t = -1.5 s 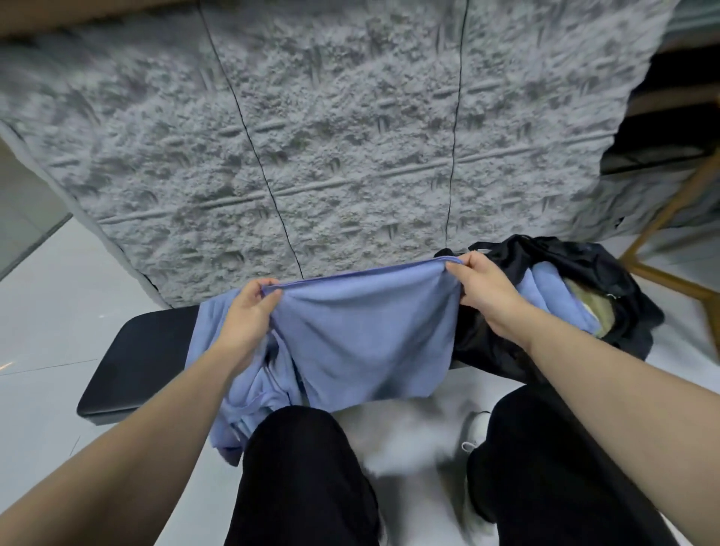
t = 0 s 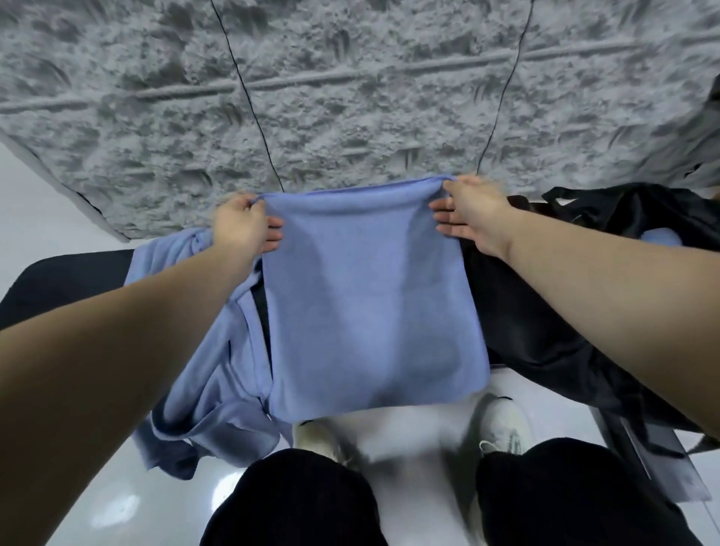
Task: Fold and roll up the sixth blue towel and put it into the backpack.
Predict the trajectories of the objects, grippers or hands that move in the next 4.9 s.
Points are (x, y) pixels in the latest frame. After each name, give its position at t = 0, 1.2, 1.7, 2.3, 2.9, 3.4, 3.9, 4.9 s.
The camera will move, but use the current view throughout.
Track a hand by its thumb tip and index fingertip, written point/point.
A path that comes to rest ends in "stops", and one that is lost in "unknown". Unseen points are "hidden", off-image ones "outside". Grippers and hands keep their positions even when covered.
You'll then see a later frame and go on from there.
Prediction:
blue Yoga Fitness towel: (369, 295) (376, 317) (371, 329) (365, 332) (364, 326) (373, 328) (374, 333) (373, 313)
left hand: (258, 201)/(257, 199) (267, 298)/(271, 297) (255, 353)/(276, 353) (265, 370)/(252, 351) (278, 365)/(282, 364) (302, 356)/(303, 359) (288, 350)/(294, 333) (305, 235)/(314, 220)
right hand: (444, 180)/(440, 184) (479, 289)/(481, 273) (470, 342)/(457, 352) (439, 352)/(437, 350) (392, 381)/(373, 356) (400, 378)/(406, 365) (394, 329)/(386, 309) (390, 285)/(397, 253)

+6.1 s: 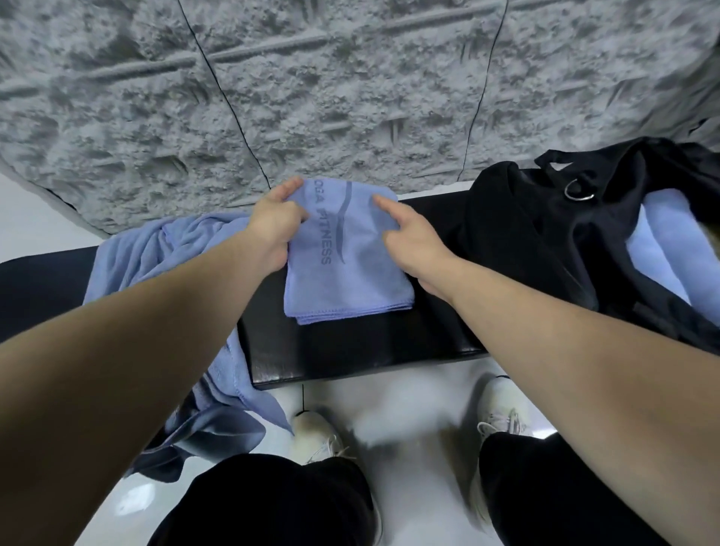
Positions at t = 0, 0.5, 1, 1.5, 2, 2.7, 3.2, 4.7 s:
blue Yoga Fitness towel: (347, 250) (356, 269) (356, 277) (354, 273) (356, 277) (359, 272) stops
left hand: (304, 220)/(301, 184) (318, 270)/(327, 263) (322, 319)/(326, 309) (355, 380)/(365, 331) (349, 371)/(364, 352) (349, 355)/(356, 356) (324, 345)/(346, 345) (340, 344)/(330, 352)
right hand: (396, 238)/(378, 196) (394, 268)/(383, 254) (409, 326)/(391, 297) (398, 370)/(380, 326) (404, 361)/(392, 345) (415, 348)/(409, 355) (417, 332)/(401, 333) (423, 339)/(417, 338)

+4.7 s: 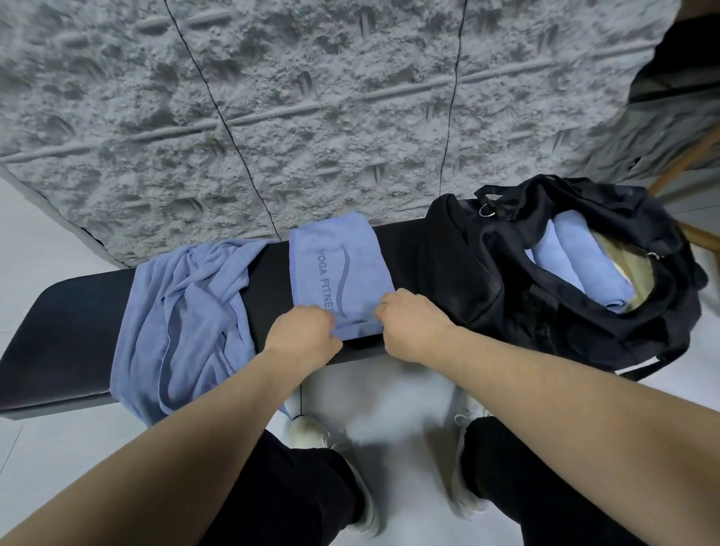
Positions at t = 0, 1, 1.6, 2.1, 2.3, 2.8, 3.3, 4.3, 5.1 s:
left hand: (328, 332)/(320, 337) (314, 313)/(328, 308) (326, 318)/(331, 301) (334, 322)/(332, 326) (334, 318)/(330, 324) (324, 313)/(332, 302) (319, 310)/(330, 304) (339, 316)/(336, 309) (329, 301)/(334, 291)
right hand: (390, 324)/(387, 325) (389, 302)/(362, 300) (377, 309)/(361, 300) (371, 315)/(374, 318) (372, 311)/(366, 306) (368, 294)/(354, 298) (366, 309)/(360, 305) (377, 312)/(360, 300) (372, 300)/(360, 288)

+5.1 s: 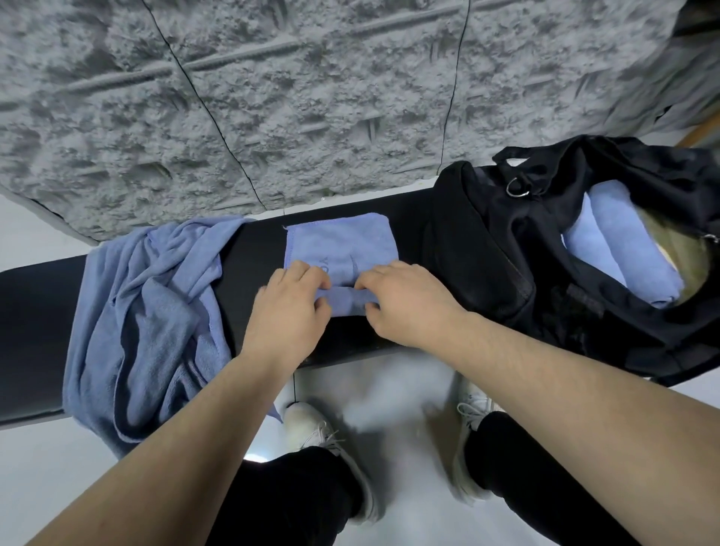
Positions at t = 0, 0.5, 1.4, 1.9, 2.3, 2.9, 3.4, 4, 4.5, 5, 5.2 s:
blue Yoga Fitness towel: (342, 268) (342, 271) (346, 281) (344, 278) (344, 277) (352, 300) (351, 299) (352, 300) (353, 308) (351, 297) (349, 298)
left hand: (317, 298)/(323, 285) (326, 311)/(328, 294) (315, 303)/(329, 302) (329, 311)/(330, 287) (326, 313)/(327, 287) (344, 318)/(335, 327) (335, 311)/(336, 298) (333, 301)/(334, 295) (343, 316)/(341, 302) (328, 291)/(331, 280) (325, 288)/(333, 284)
right hand: (369, 297)/(355, 281) (372, 297)/(354, 286) (377, 301)/(359, 289) (368, 292)/(354, 290) (378, 294)/(357, 277) (364, 315)/(369, 306) (376, 302)/(376, 291) (374, 313)/(358, 289) (380, 315)/(364, 299) (373, 286)/(355, 267) (370, 284)/(354, 279)

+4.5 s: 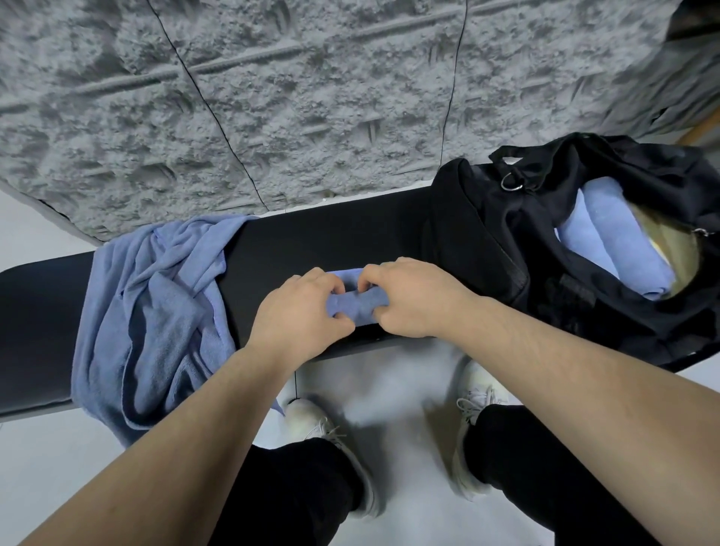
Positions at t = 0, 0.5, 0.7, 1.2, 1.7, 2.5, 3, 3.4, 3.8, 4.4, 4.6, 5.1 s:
blue Yoga Fitness towel: (353, 301) (352, 290) (349, 291) (353, 288) (353, 290) (360, 282) (399, 291) (358, 261) (391, 267) (635, 238) (705, 260) outside
left hand: (344, 308)/(342, 295) (329, 284)/(332, 273) (327, 281)/(334, 278) (326, 299)/(337, 268) (331, 296)/(340, 272) (358, 312)/(360, 248) (397, 314)/(393, 261) (372, 263)/(345, 229) (388, 254)/(402, 234) (605, 211)/(620, 211) (644, 211)/(669, 217) (680, 282)/(672, 259)
right hand: (380, 306)/(364, 292) (373, 279)/(355, 261) (370, 276)/(355, 272) (379, 297)/(357, 269) (368, 307)/(361, 253) (362, 292)/(370, 250) (386, 259)/(391, 260) (404, 254)/(405, 236) (381, 272)/(395, 198) (616, 200)/(616, 139) (683, 224)/(667, 176) (701, 218)/(690, 189)

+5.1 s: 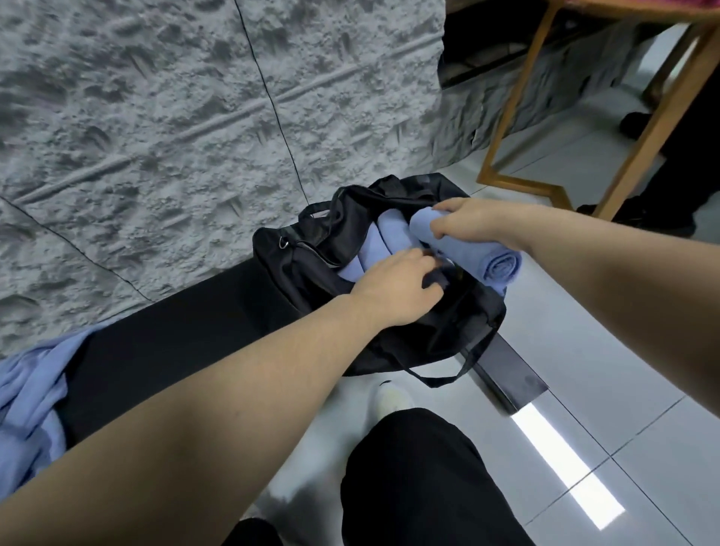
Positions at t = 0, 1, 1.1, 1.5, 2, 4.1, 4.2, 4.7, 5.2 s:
blue Yoga Fitness towel: (466, 249) (434, 236) (435, 242) (438, 237) (445, 237) (429, 235) (428, 234) (429, 235) (430, 251)
left hand: (437, 282)/(437, 263) (438, 287)/(423, 278) (444, 284)/(421, 265) (450, 266)/(449, 233) (443, 254)/(443, 244) (448, 291)/(466, 287) (446, 289)/(463, 285) (430, 277)/(439, 278) (304, 320)/(309, 308)
right hand: (434, 230)/(433, 207) (418, 219)/(432, 175) (422, 223)/(432, 176) (455, 224)/(442, 191) (482, 261)/(476, 250) (425, 225)/(438, 214) (422, 224)/(438, 201) (429, 221)/(421, 219) (285, 277)/(267, 277)

